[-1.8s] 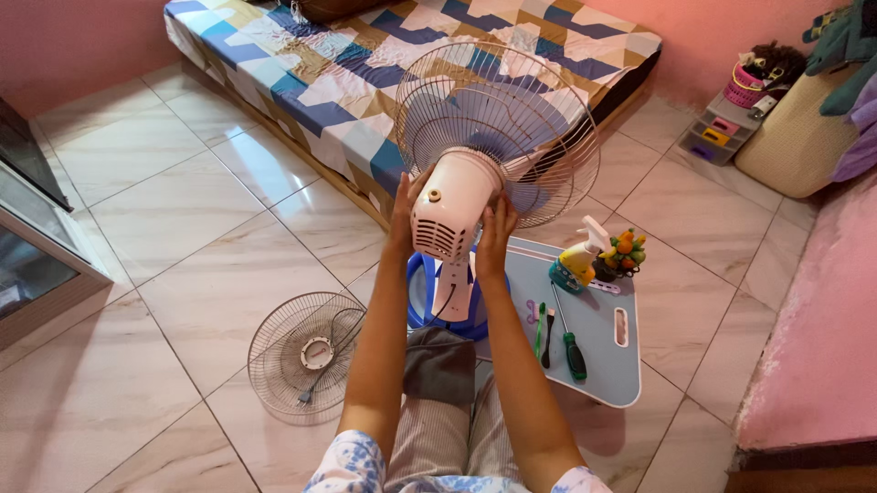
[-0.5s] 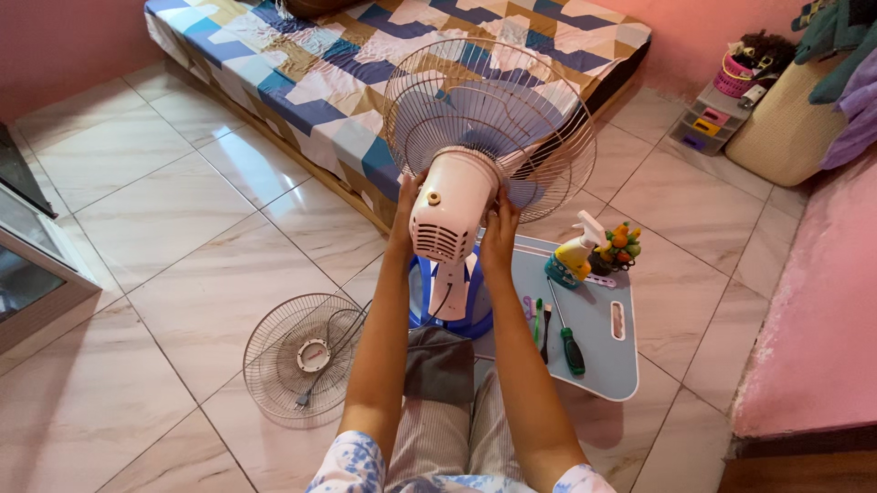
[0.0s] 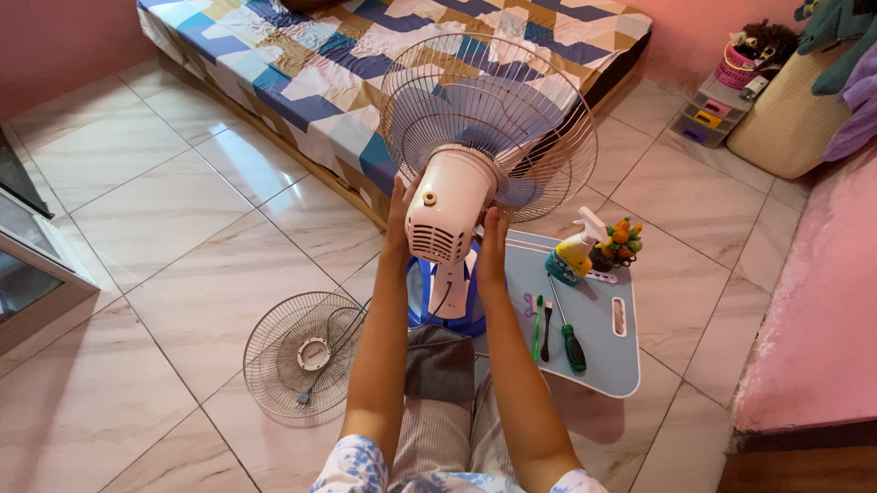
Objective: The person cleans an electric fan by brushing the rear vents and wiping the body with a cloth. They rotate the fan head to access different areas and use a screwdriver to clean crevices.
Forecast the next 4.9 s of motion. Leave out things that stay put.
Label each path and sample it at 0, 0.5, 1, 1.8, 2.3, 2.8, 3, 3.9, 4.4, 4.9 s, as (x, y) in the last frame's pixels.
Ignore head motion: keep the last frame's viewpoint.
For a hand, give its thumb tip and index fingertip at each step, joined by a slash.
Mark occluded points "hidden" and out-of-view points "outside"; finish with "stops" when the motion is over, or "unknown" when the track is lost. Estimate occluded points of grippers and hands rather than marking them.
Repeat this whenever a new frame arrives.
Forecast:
white and blue electric fan: (449, 205) (452, 202) (453, 207) (455, 199) (469, 197) (466, 198) (463, 192) (465, 192) (472, 195) (479, 192)
left hand: (399, 176)/(432, 165) (404, 176)/(436, 164) (396, 182)/(431, 169) (439, 238)/(454, 232) (457, 235)/(457, 226) (424, 232)/(445, 217) (429, 240)/(437, 210) (432, 241)/(452, 223) (470, 248)/(470, 223) (467, 249)/(467, 229)
right hand: (496, 213)/(487, 205) (476, 210)/(486, 189) (489, 215)/(485, 197) (478, 233)/(465, 231) (487, 230)/(478, 226) (502, 242)/(491, 211) (494, 248)/(481, 212) (473, 237)/(474, 214) (462, 240)/(480, 209) (436, 249)/(492, 196)

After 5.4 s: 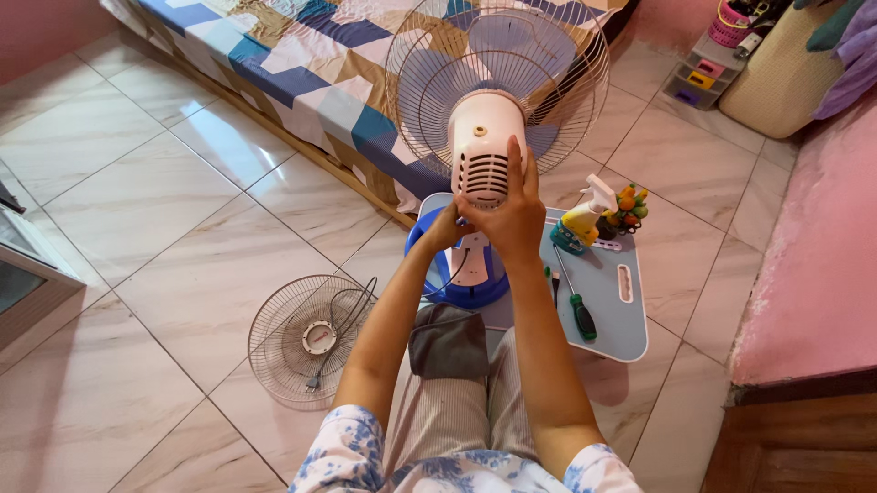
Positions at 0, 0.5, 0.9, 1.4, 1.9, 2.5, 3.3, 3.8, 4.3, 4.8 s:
white and blue electric fan: (486, 153) (483, 146) (483, 142) (482, 144) (483, 144) (490, 144) (483, 145) (482, 143) (483, 138) (482, 135)
left hand: (473, 227)/(474, 197) (480, 231)/(465, 190) (480, 232)/(466, 192) (481, 230)/(468, 191) (479, 234)/(465, 195) (459, 203)/(449, 172) (462, 149)/(446, 120) (456, 151)/(444, 127) (440, 174)/(435, 152) (441, 165)/(445, 144)
right hand: (459, 199)/(518, 135) (463, 181)/(518, 110) (462, 173)/(517, 103) (461, 174)/(524, 101) (469, 169)/(523, 100) (466, 170)/(528, 93) (514, 144)/(517, 121) (535, 149)/(527, 136) (533, 178)/(522, 165) (526, 173)/(516, 154)

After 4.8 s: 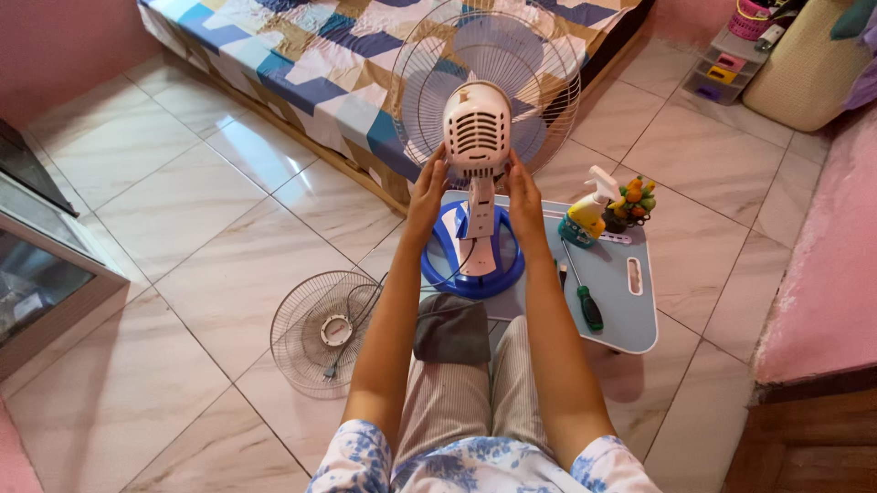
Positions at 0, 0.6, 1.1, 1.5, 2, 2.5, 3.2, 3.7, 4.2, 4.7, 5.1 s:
white and blue electric fan: (477, 136) (468, 148) (469, 143) (470, 150) (480, 144) (478, 144) (477, 145) (479, 145) (471, 150) (457, 156) (452, 156)
left hand: (437, 165)/(442, 145) (429, 157)/(438, 142) (434, 154)/(437, 133) (427, 156)/(431, 139) (442, 154)/(441, 134) (439, 153)/(442, 131) (436, 151)/(436, 130) (432, 149)/(441, 129) (428, 157)/(438, 139) (415, 178)/(426, 166) (408, 178)/(422, 166)
right hand: (519, 170)/(511, 152) (495, 165)/(498, 142) (498, 158)/(501, 140) (518, 141)/(506, 128) (520, 136)/(504, 133) (521, 133)/(499, 128) (516, 146)/(501, 138) (517, 153)/(503, 144) (512, 151)/(513, 138) (496, 152)/(500, 133) (493, 151)/(498, 134)

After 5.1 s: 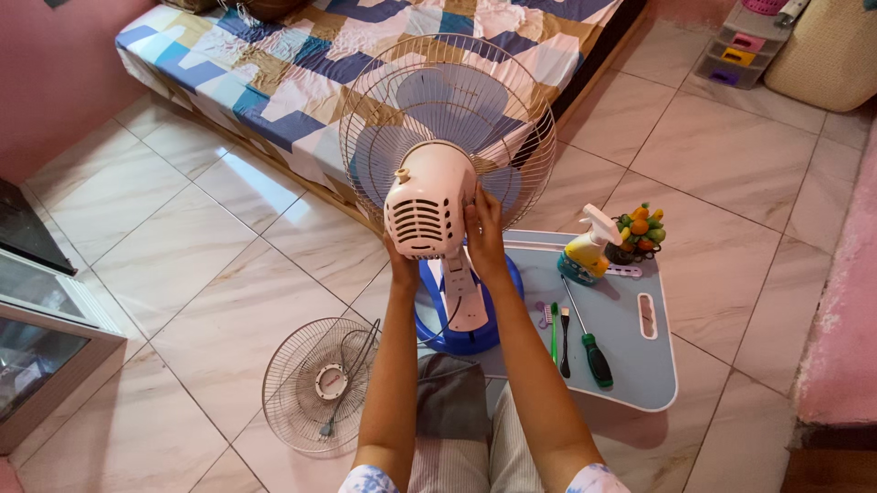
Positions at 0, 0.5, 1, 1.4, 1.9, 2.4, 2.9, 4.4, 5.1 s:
white and blue electric fan: (430, 207) (430, 208) (429, 211) (431, 212) (433, 209) (435, 214) (434, 213) (430, 291) (430, 291)
left hand: (388, 231)/(402, 213) (394, 223)/(409, 212) (388, 222)/(409, 214) (390, 222)/(411, 214) (394, 219)/(413, 202) (393, 220)/(407, 193) (395, 232)/(412, 200) (415, 305)/(418, 287) (439, 379)/(427, 375)
right hand: (470, 207)/(477, 183) (470, 207)/(474, 185) (470, 207)/(472, 183) (476, 205)/(475, 184) (473, 212)/(479, 180) (492, 201)/(477, 182) (493, 197)/(487, 177) (495, 294)/(490, 275) (463, 374)/(479, 362)

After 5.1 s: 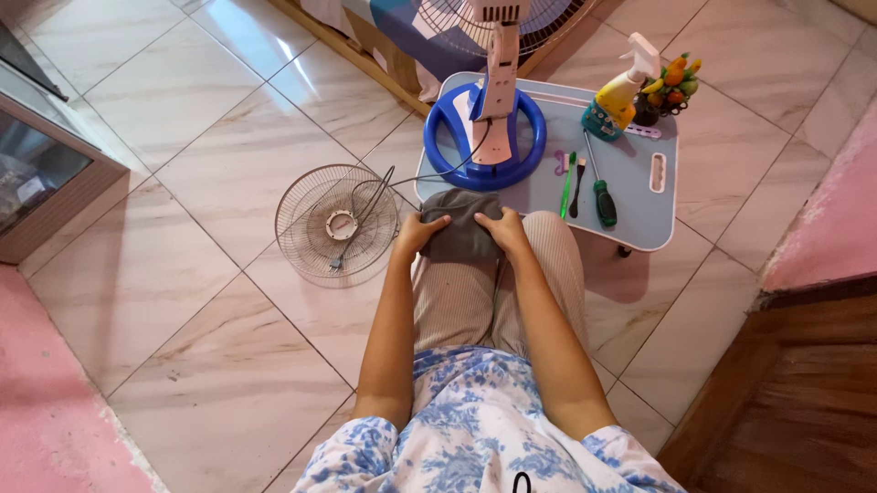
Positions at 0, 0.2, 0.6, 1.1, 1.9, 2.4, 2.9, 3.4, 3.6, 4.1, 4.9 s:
white and blue electric fan: (500, 48) (500, 48) (500, 48) (500, 48) outside outside outside outside outside (498, 2) (495, 35)
dark gray cloth: (460, 226) (463, 201) (494, 131) outside outside (522, 82) (523, 53) (515, 115) (535, 83) (511, 94) (517, 116)
left hand: (449, 218)/(436, 219) (440, 190)/(441, 192) (443, 116)/(455, 119) (472, 0)/outside outside (457, 4)/outside (470, 18)/outside (471, 41)/(458, 3) (474, 54)/(457, 21) (470, 115)/(464, 93) (458, 165)/(463, 156)
right hand: (474, 215)/(488, 210) (482, 193)/(485, 183) (540, 118)/(522, 103) outside (493, 66)/(543, 21) (507, 117)/(535, 88) (489, 95)/(523, 61) (510, 161)/(513, 124) (526, 141)/(548, 98) (500, 148)/(504, 109) (507, 163)/(510, 128)

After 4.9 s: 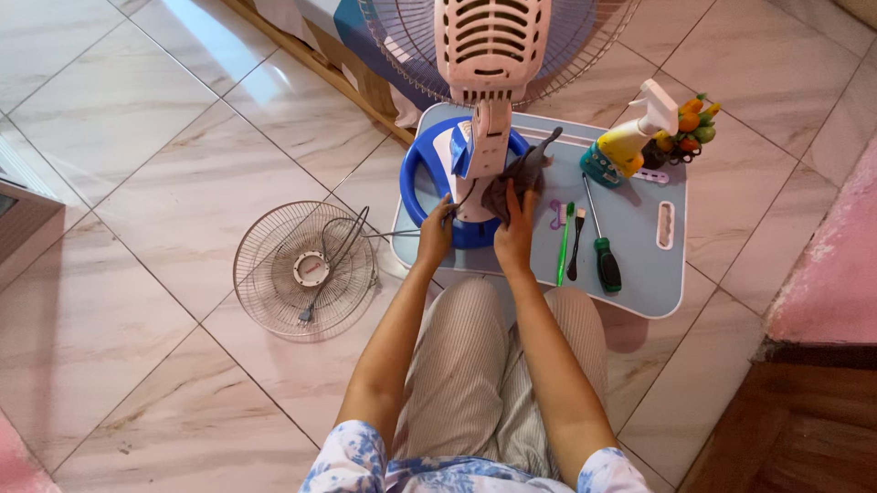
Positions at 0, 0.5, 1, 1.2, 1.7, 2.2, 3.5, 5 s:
dark gray cloth: (518, 183) (499, 198) (491, 203) (512, 202) (507, 204) (505, 212) (502, 219) (478, 225)
left hand: (449, 215)/(454, 205) (443, 216)/(445, 202) (437, 212)/(438, 204) (434, 207)/(434, 200) (442, 221)/(430, 205) (447, 233)/(426, 203) (438, 236)/(426, 210) (441, 234)/(431, 212)
right hand: (504, 217)/(508, 181) (467, 222)/(477, 196) (454, 228)/(461, 201) (481, 211)/(500, 188) (472, 229)/(492, 196) (465, 237)/(492, 203) (475, 242)/(493, 201) (458, 254)/(446, 220)

